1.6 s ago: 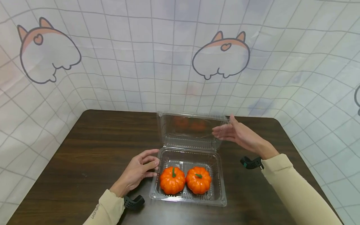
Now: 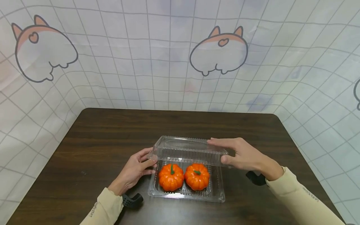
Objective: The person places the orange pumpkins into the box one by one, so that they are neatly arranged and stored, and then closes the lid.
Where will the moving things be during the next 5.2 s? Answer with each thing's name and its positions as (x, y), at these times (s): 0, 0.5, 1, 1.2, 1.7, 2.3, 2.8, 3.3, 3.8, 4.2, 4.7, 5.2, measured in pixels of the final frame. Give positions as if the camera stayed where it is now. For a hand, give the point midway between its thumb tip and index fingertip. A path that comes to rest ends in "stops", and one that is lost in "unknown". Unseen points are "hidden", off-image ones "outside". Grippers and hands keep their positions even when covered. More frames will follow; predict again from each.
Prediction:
left hand: (157, 152) (159, 152) (154, 160) (152, 165) (153, 175) (155, 187) (157, 193) stops
right hand: (212, 148) (208, 160) (207, 168) (206, 170) (206, 174) (206, 176) (208, 175) (227, 165) (226, 177) (223, 193) stops

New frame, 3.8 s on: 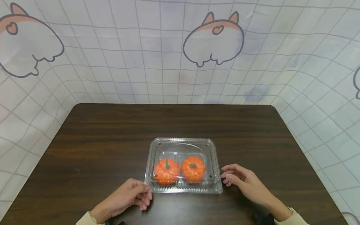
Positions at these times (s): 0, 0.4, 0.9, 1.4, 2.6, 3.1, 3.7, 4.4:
right hand: (222, 171) (218, 187) (216, 189) (215, 187) stops

